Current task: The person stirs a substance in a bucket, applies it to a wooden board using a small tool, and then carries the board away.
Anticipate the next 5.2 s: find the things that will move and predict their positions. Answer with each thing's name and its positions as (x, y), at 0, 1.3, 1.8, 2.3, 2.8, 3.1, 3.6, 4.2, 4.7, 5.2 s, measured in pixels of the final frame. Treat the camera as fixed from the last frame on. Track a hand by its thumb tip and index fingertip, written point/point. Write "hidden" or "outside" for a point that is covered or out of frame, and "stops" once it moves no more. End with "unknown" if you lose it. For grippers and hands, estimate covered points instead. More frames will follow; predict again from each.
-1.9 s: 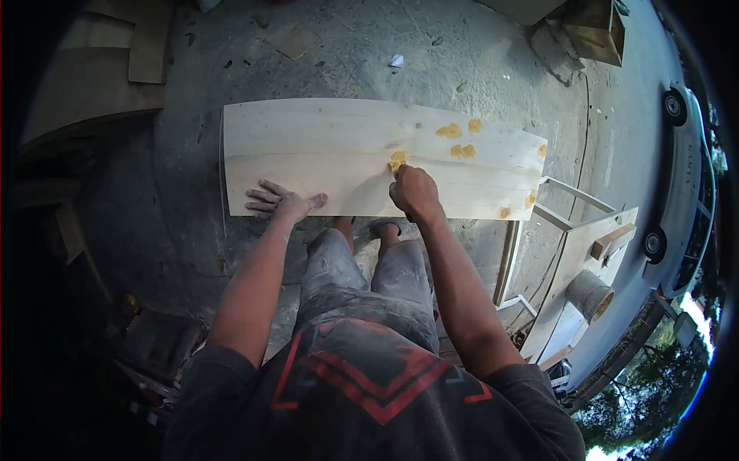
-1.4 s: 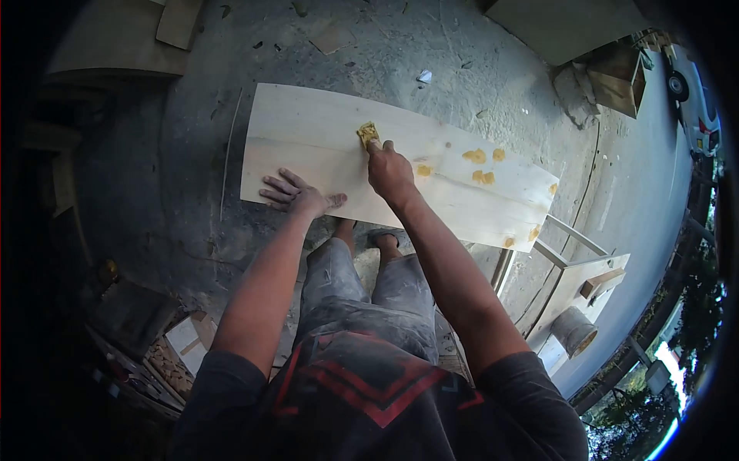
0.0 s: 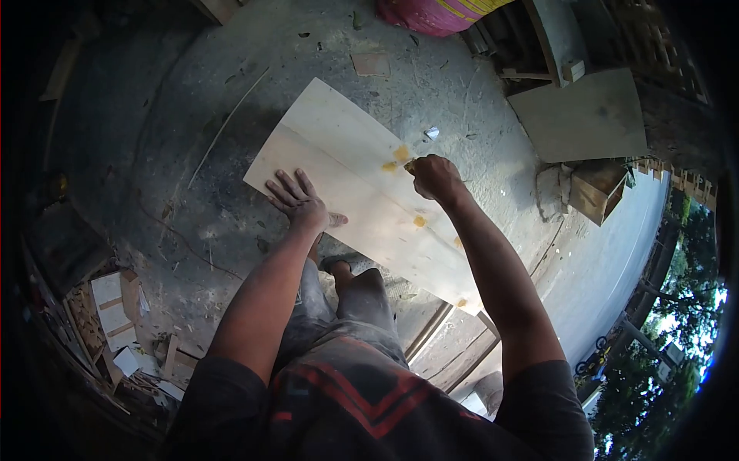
small putty knife: (412, 167) (315, 107) (308, 97) (328, 103) (307, 121) (302, 128) (306, 125) (328, 143) (358, 128) (358, 126)
right hand: (415, 170)/(414, 170) (322, 116)/(327, 113) (325, 100)/(327, 101) (343, 114)/(337, 112) (321, 132)/(317, 124) (310, 140)/(307, 134) (313, 129)/(317, 127) (333, 145)/(335, 145) (367, 138)/(364, 136) (365, 130)/(366, 130)

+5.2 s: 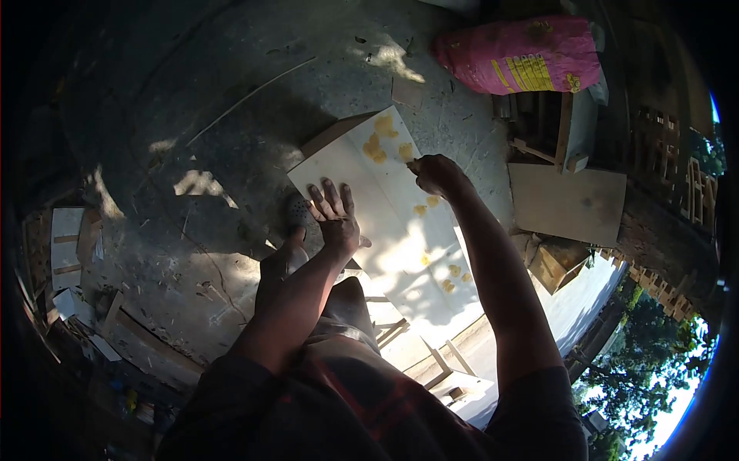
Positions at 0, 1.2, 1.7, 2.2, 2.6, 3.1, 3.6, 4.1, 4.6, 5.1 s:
small putty knife: (413, 167) (329, 159) (354, 242) (354, 248) (361, 255) (357, 262) (370, 328) (412, 365) (439, 427) hidden
left hand: (369, 243)/(338, 186) (294, 175)/(289, 172) (291, 167)/(285, 164) (288, 167)/(283, 164) (289, 167)/(283, 164) (288, 168)/(283, 165) (287, 163)/(280, 164) (314, 231)/(298, 232) (294, 321)/(281, 321) (320, 329)/(312, 323)
right hand: (420, 174)/(418, 173) (341, 178)/(339, 174) (357, 265)/(354, 250) (346, 263)/(343, 257) (359, 270)/(356, 262) (351, 269)/(352, 266) (375, 341)/(371, 344) (407, 377)/(397, 376) (439, 432)/(437, 430) (431, 411)/(431, 409)

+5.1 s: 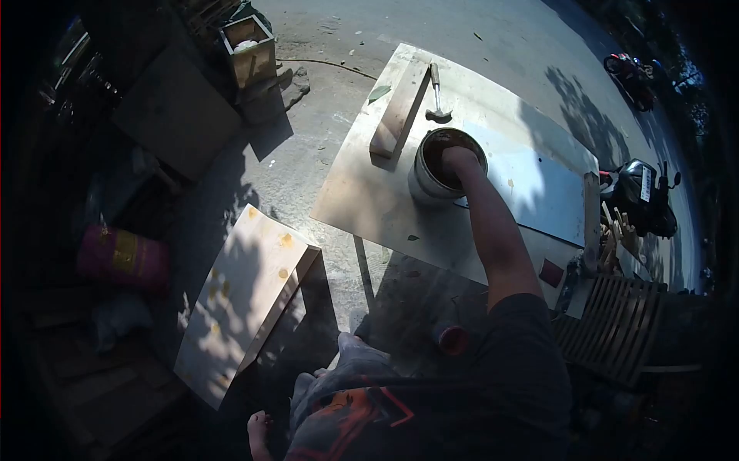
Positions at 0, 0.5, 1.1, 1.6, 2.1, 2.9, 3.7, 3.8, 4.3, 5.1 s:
small putty knife: hidden hidden (491, 176) (253, 330) (241, 326) (235, 316) (243, 327) (227, 336) (232, 349) (226, 337)
left hand: (261, 412)/(264, 413) (275, 417)/(281, 419) (274, 415)/(280, 417) (252, 377)/(240, 363) (259, 377)/(242, 359) (259, 376)/(244, 359) (261, 372)/(244, 358) (262, 372)/(245, 358) (261, 374)/(245, 358) (253, 373)/(244, 358)
right hand: (446, 167)/(447, 163) (456, 160)/(458, 158) (498, 185)/(502, 182) (259, 342)/(260, 330) (245, 332)/(250, 331) (236, 317)/(239, 315) (245, 325)/(248, 323) (232, 338)/(232, 335) (235, 352)/(237, 349) (231, 339)/(233, 335)

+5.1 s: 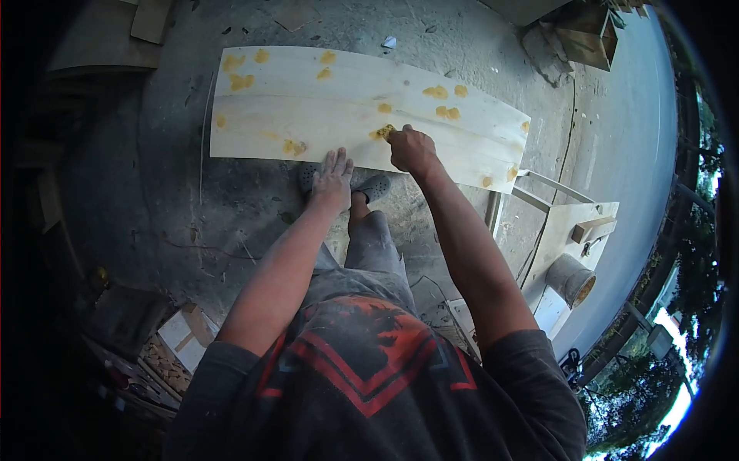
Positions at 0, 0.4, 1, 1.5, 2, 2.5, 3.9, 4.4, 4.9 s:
small putty knife: (388, 134) (377, 172) (374, 161) (381, 163) (415, 174) (403, 172) hidden hidden hidden
right hand: (396, 146)/(397, 144) (375, 196)/(380, 188) (373, 181)/(375, 181) (386, 184)/(387, 181) (414, 192)/(415, 187) (392, 183)/(396, 187) unknown

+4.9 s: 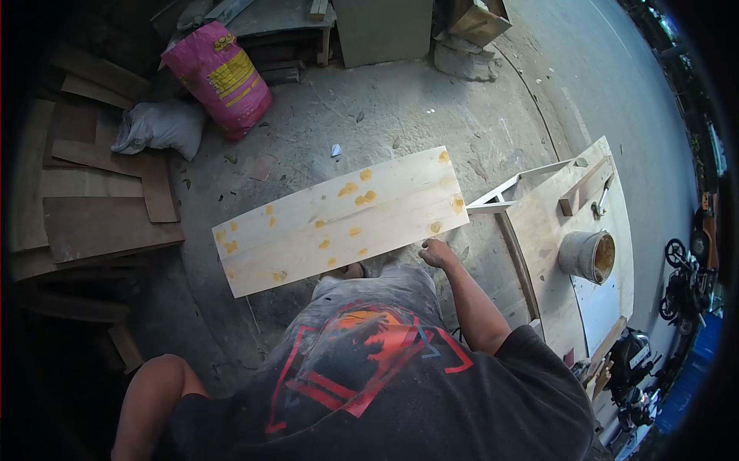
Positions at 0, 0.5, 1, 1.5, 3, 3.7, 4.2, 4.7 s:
long pale wooden board: (344, 220) (349, 225) (348, 192) (426, 95) (500, 76) hidden hidden hidden
left hand: outside (291, 191)/(288, 189) (293, 172)/(285, 176) (388, 46)/(377, 53) (483, 41)/(476, 37) (186, 186)/(187, 187) (320, 244)/(324, 249) (245, 304)/(248, 299)
right hand: (420, 252)/(425, 245) (406, 242)/(406, 242) (413, 205)/(411, 201) (498, 97)/(491, 100) (517, 89)/(524, 92) (304, 51)/(309, 53) (192, 171)/(194, 170) (134, 300)/(136, 297)

